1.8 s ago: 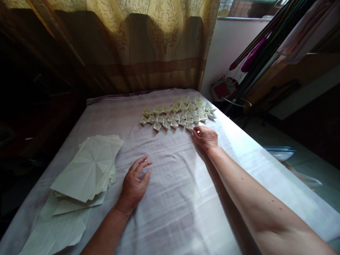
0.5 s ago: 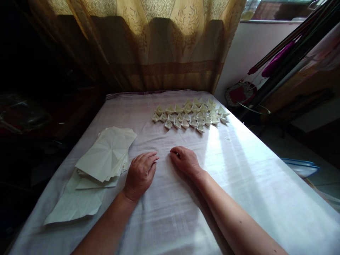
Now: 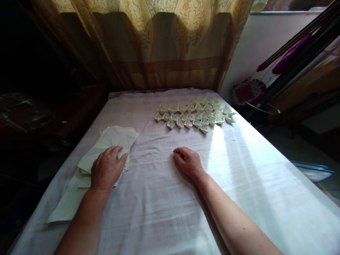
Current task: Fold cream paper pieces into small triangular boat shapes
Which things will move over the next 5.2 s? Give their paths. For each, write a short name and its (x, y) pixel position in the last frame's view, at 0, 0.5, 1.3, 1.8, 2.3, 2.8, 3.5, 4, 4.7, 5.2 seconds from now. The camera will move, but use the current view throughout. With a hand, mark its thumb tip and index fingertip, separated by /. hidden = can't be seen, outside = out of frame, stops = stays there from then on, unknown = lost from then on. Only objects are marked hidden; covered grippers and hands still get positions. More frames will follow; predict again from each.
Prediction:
creased cream paper sheet: (113, 144) (112, 148) (112, 149) (129, 142) (177, 171) (177, 174) (167, 163) (168, 157) (165, 153) (165, 152)
left hand: (125, 153)/(122, 149) (123, 154)/(121, 150) (109, 149)/(112, 150) (137, 156)/(139, 151) (163, 176)/(171, 176) (170, 192)/(174, 180) (158, 172)/(158, 164) (179, 187)/(176, 169) stops
right hand: (176, 153)/(172, 154) (176, 154)/(172, 154) (175, 154)/(173, 155) (179, 152)/(177, 141) (185, 166)/(181, 160) (194, 171)/(183, 169) (180, 163)/(186, 170) (181, 164)/(181, 169) (181, 163)/(177, 160) (181, 162)/(177, 162)

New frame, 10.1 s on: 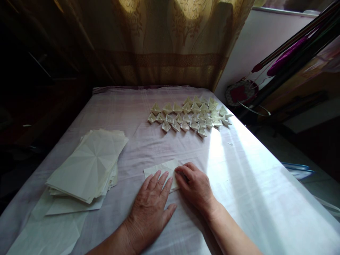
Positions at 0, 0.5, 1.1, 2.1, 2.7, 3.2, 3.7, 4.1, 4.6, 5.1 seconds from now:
creased cream paper sheet: (163, 169) (164, 170) (168, 174) (165, 179) (168, 183) (163, 173) (169, 185) (167, 186) (164, 181) (167, 179)
left hand: (177, 203)/(173, 180) (175, 203)/(172, 180) (171, 205)/(177, 187) (149, 210)/(153, 204) (163, 201)/(163, 189) (159, 185)/(160, 189) (151, 194)/(162, 194) (152, 200)/(161, 197) (151, 188)/(155, 174) (162, 202)/(167, 185)
right hand: (178, 173)/(175, 173) (176, 183)/(176, 173) (184, 180)/(183, 170) (190, 179)/(184, 170) (184, 193)/(176, 191) (180, 192)/(173, 191) (186, 192)/(177, 179) (183, 198)/(176, 196) (176, 180)/(177, 186) (176, 179)/(179, 186)

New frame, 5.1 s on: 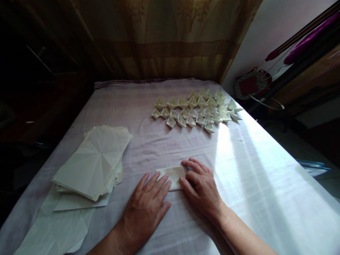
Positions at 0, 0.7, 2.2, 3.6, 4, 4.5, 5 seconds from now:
left hand: (168, 201)/(173, 184) (169, 201)/(173, 183) (164, 192)/(171, 182) (157, 190)/(166, 181) (157, 190)/(165, 177) (152, 186)/(163, 177) (152, 174)/(158, 174)
right hand: (183, 177)/(185, 185) (182, 176)/(185, 184) (180, 178)/(178, 174) (177, 184)/(179, 174) (172, 184)/(177, 173) (185, 183)/(183, 173) (185, 182)/(183, 174)

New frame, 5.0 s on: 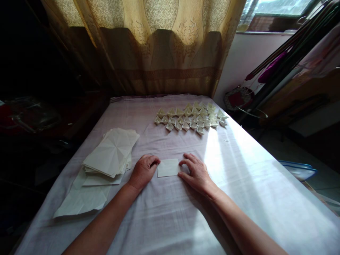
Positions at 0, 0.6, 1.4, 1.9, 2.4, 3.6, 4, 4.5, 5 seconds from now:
left hand: (155, 164)/(159, 164) (151, 169)/(160, 160) (162, 183)/(164, 171) (165, 178)/(166, 178) (163, 172)/(163, 166) (164, 175)/(163, 174) (163, 180)/(163, 182) (163, 172)/(162, 167) (162, 172)/(161, 165)
right hand: (180, 172)/(179, 165) (179, 162)/(178, 158) (173, 178)/(165, 175) (176, 179)/(171, 179) (175, 172)/(175, 175) (178, 177)/(174, 175) (177, 176)/(174, 178) (175, 172)/(175, 176) (173, 170)/(176, 175)

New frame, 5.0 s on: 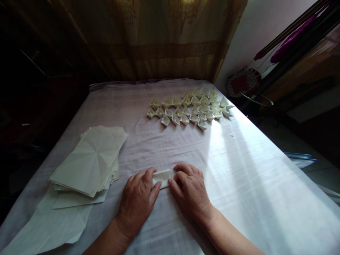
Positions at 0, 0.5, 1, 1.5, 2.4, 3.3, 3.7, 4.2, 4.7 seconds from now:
left hand: (158, 181)/(156, 172) (164, 191)/(169, 181) (165, 191)/(168, 179) (164, 191)/(167, 177) (164, 193)/(169, 179) (155, 207)/(165, 190) (149, 211)/(157, 192) (150, 206)/(158, 191) (150, 206)/(157, 193)
right hand: (171, 177)/(174, 184) (172, 177)/(174, 182) (172, 178)/(172, 177) (171, 178)/(169, 173) (174, 178)/(169, 172) (173, 178)/(168, 172) (173, 178)/(168, 172) (165, 198)/(156, 188) (176, 199)/(167, 185)

